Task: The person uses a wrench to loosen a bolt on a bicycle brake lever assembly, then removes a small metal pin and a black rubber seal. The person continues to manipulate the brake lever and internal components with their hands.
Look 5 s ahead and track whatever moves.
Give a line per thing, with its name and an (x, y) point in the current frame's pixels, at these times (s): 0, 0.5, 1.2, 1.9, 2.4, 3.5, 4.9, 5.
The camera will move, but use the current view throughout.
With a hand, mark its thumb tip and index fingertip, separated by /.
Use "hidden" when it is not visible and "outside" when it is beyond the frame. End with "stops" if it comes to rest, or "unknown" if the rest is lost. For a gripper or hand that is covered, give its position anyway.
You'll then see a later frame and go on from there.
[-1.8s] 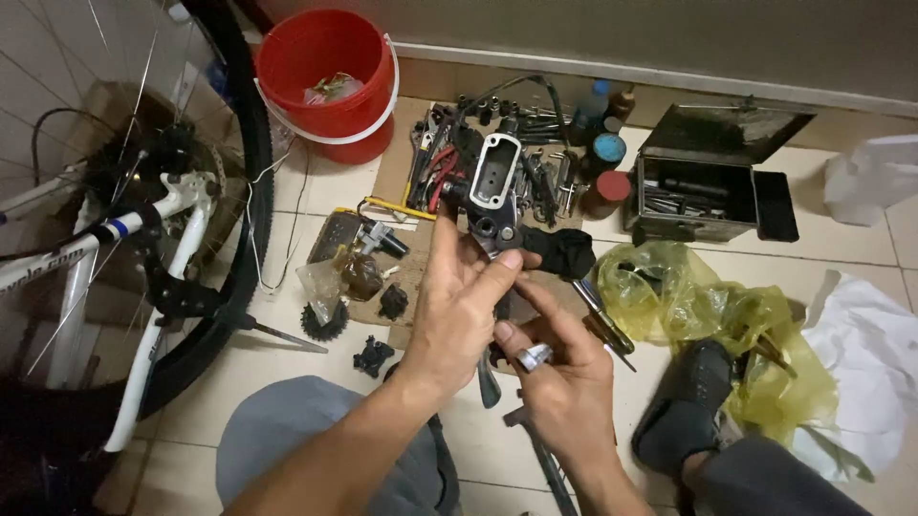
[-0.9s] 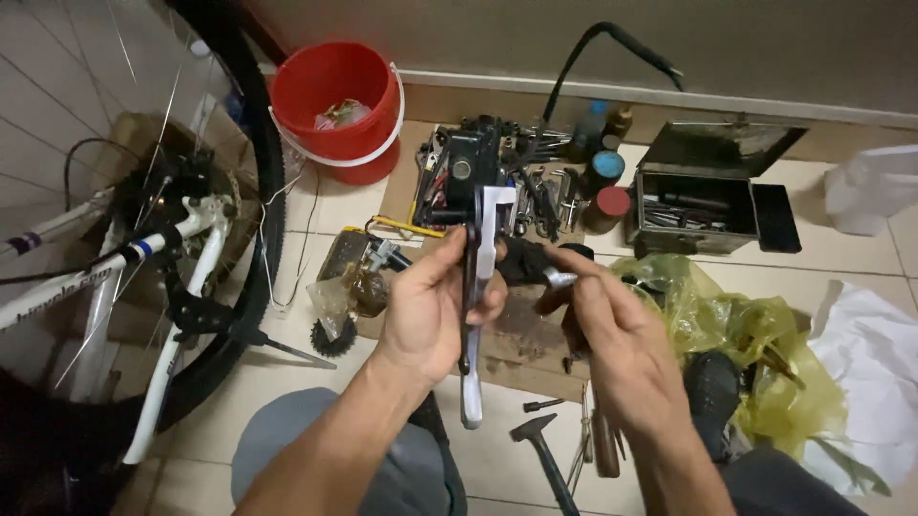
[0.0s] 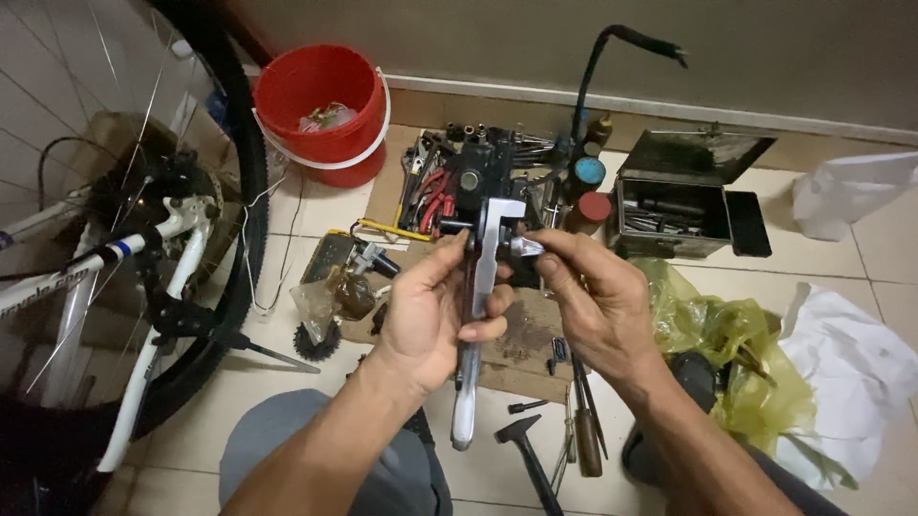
brake lever assembly with black reservoir and silver lever: (489, 226) (501, 235) (503, 233) (517, 241) (523, 241) (508, 236) (501, 235) (499, 234)
silver offset ring wrench: (591, 312) (561, 362) (605, 377) (649, 191) (683, 207) (559, 371) (587, 368) (561, 369)
dark open-end wrench: (468, 308) (475, 311) (478, 314) (481, 318) (487, 316) (483, 316) (495, 318) (486, 319)
left hand: (462, 236)/(484, 250) (478, 237)/(490, 264) (478, 248)/(504, 256) (490, 256)/(505, 272) (498, 259)/(514, 274) (494, 237)/(508, 258) (488, 230)/(512, 254) (484, 235)/(510, 257)
right hand: (539, 254)/(525, 238) (554, 266)/(544, 245) (557, 302)/(564, 268) (578, 239)/(588, 225) (614, 245)/(616, 228) (552, 297)/(552, 296) (556, 303)/(559, 295) (534, 310)/(536, 300)

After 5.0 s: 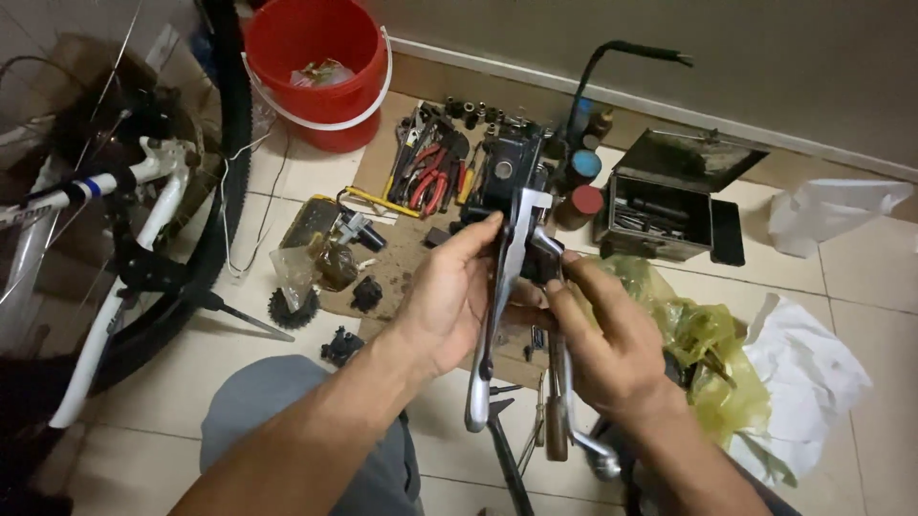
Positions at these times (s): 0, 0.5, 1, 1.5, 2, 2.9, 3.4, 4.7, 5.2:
brake lever assembly with black reservoir and silver lever: (516, 215) (520, 218) (564, 242) (557, 234) (562, 230) (515, 199) (514, 203) (533, 210) (528, 210)
silver offset ring wrench: (565, 358) (539, 360) (687, 189) (695, 188) (692, 183) (604, 341) (588, 343) (693, 310) (622, 355)
dark open-end wrench: (493, 301) (487, 295) (506, 315) (512, 306) (510, 303) (487, 282) (489, 286) (501, 288) (497, 289)
left hand: (501, 214)/(524, 240) (501, 210)/(520, 250) (533, 251)/(539, 295) (532, 233)/(549, 286) (533, 228)/(551, 288) (498, 205)/(528, 224) (495, 207)/(530, 231) (511, 216)/(537, 237) (506, 217)/(533, 248)
right hand: (542, 297)/(547, 287) (529, 317)/(526, 293) (648, 196)/(628, 223) (659, 201)/(656, 211) (657, 190)/(662, 195) (572, 286)/(592, 291) (541, 303)/(576, 285) (640, 265)/(655, 248) (583, 306)/(604, 300)

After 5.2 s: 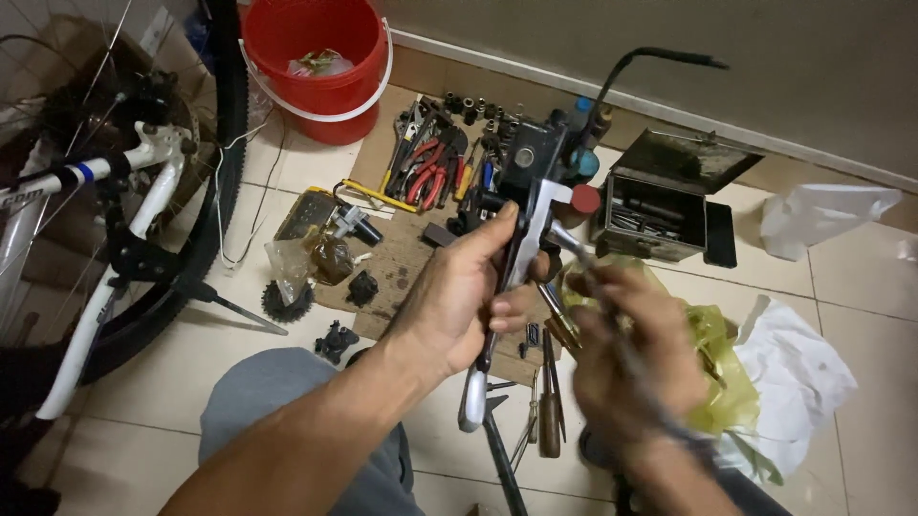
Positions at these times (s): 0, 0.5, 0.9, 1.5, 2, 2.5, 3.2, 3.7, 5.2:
brake lever assembly with black reservoir and silver lever: (534, 205) (590, 243) (540, 204) (535, 210) (535, 218) (586, 241) (546, 216) (567, 239) (576, 240)
silver offset ring wrench: (627, 351) (719, 207) (761, 274) (618, 360) (671, 317) (729, 202) (660, 358) (686, 202) (711, 213)
dark open-end wrench: (501, 284) (520, 315) (503, 287) (496, 288) (495, 296) (519, 312) (501, 295) (506, 308) (511, 311)
left hand: (512, 212)/(538, 243) (558, 251)/(561, 290) (515, 213)/(538, 232) (514, 212)/(550, 226) (518, 225)/(542, 236) (551, 247)/(585, 285) (522, 219)/(558, 234) (540, 240)/(555, 280) (548, 246)/(556, 280)
right hand: (588, 302)/(610, 296) (723, 187)/(696, 212) (701, 245)/(708, 252) (578, 310)/(600, 299) (612, 285)/(619, 276) (717, 194)/(695, 214) (607, 301)/(605, 296) (667, 186)/(654, 214) (692, 190)/(675, 218)

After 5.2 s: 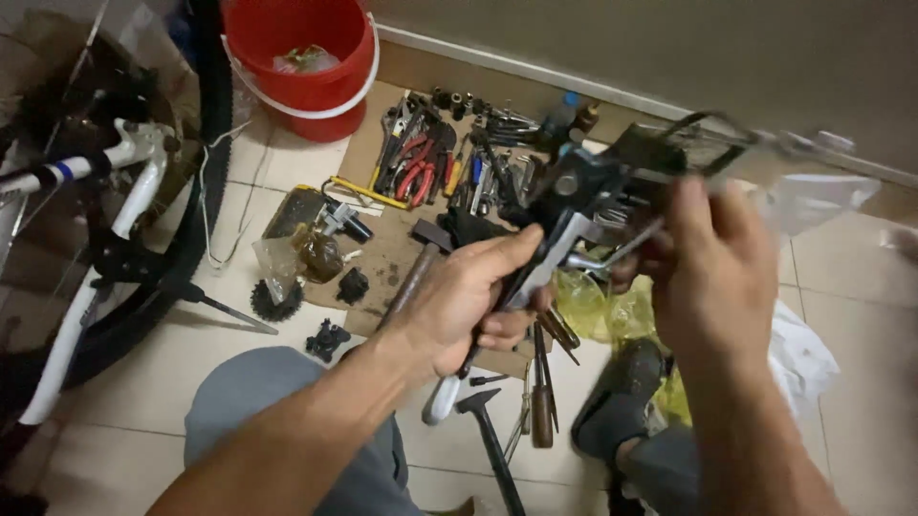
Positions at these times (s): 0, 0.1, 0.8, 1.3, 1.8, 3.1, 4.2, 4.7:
brake lever assembly with black reservoir and silver lever: (564, 229) (580, 237) (537, 206) (526, 210) (580, 237) (528, 209) (506, 202) (511, 200)
silver offset ring wrench: (696, 201) (663, 197) (664, 339) (631, 336) (677, 211) (608, 361) (829, 234) (567, 319)
dark open-end wrench: (501, 301) (509, 307) (497, 287) (485, 290) (515, 306) (489, 290) (490, 287) (515, 314)
left hand: (537, 235)/(545, 270) (546, 245)/(553, 280) (515, 211)/(545, 233) (510, 210)/(541, 223) (548, 239)/(541, 281) (510, 211)/(531, 232) (489, 202)/(504, 226) (502, 212)/(534, 231)
right hand: (677, 178)/(661, 206) (657, 176)/(638, 215) (601, 292)/(616, 281) (568, 282)/(580, 289) (656, 183)/(643, 214) (550, 304)/(561, 300) (739, 217)/(715, 218) (490, 320)/(532, 280)

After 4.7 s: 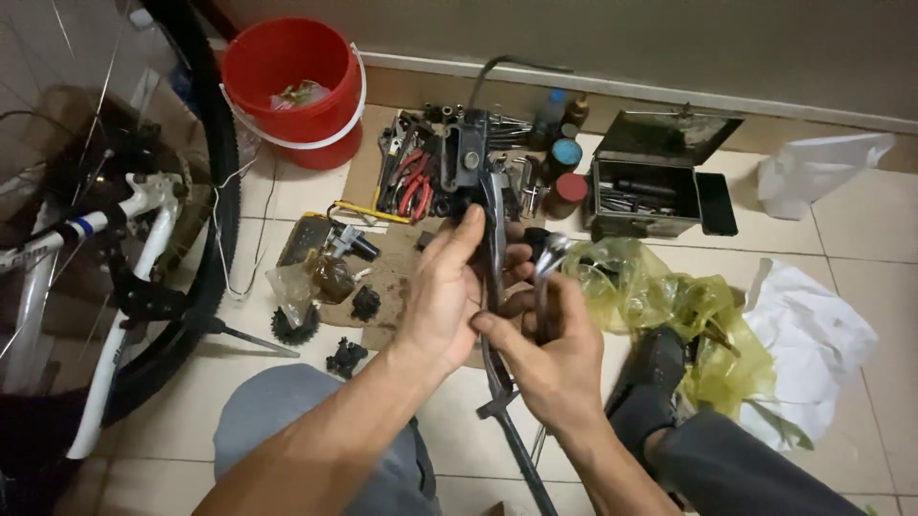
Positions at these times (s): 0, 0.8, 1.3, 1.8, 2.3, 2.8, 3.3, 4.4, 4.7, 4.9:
brake lever assembly with black reservoir and silver lever: (483, 201) (454, 211) (451, 227) (446, 226) (474, 226) (518, 269) (538, 315) (538, 325) stops
silver offset ring wrench: (548, 308) (567, 328) (496, 399) (482, 435) (474, 429) stops
dark open-end wrench: (491, 308) (540, 285) (482, 400) (476, 436) (465, 422) stops
left hand: (475, 213)/(511, 228) (464, 215)/(457, 201) (461, 233)/(457, 226) (454, 231)/(458, 229) (484, 232)/(466, 232) (514, 329)/(450, 237) (498, 375)/(524, 256) (514, 354)/(521, 291) (518, 355)/(522, 292) (512, 362)/(522, 300)
right hand: (480, 318)/(519, 275) (538, 311)/(541, 313) (487, 412)/(488, 405) (473, 420)/(474, 426) (526, 306)/(506, 282) (558, 354)/(555, 294) (613, 376)/(577, 322) (607, 385)/(581, 329) stops

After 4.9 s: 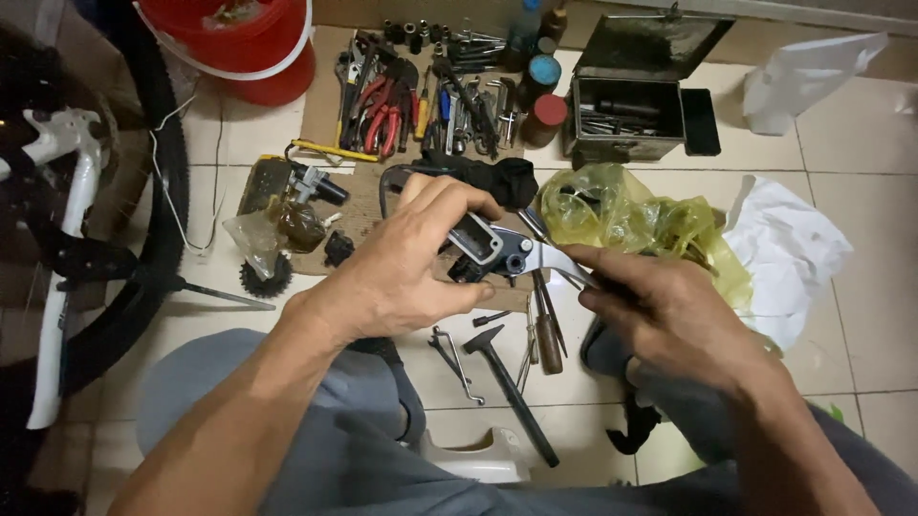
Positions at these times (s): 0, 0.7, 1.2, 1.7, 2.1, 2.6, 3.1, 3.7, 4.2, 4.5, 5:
brake lever assembly with black reservoir and silver lever: (516, 254) (520, 247) (522, 233) (528, 241) (527, 243) (524, 231) (524, 232) (522, 240) (525, 236) (525, 251) (519, 247)
left hand: (488, 290)/(497, 223) (492, 284)/(494, 216) (496, 275)/(490, 202) (503, 279)/(501, 210) (503, 280)/(498, 209) (503, 275)/(488, 195) (497, 272)/(493, 197) (498, 282)/(495, 200) (505, 288)/(495, 212) (509, 313)/(490, 232) (507, 301)/(474, 225)
right hand: (588, 303)/(561, 251) (618, 300)/(573, 240) (587, 332)/(598, 232) (603, 313)/(606, 247) (606, 320)/(614, 239) (613, 310)/(621, 231) (628, 287)/(631, 228) (616, 320)/(607, 273) (637, 280)/(638, 253) (641, 273)/(643, 245) (663, 270)/(676, 216)

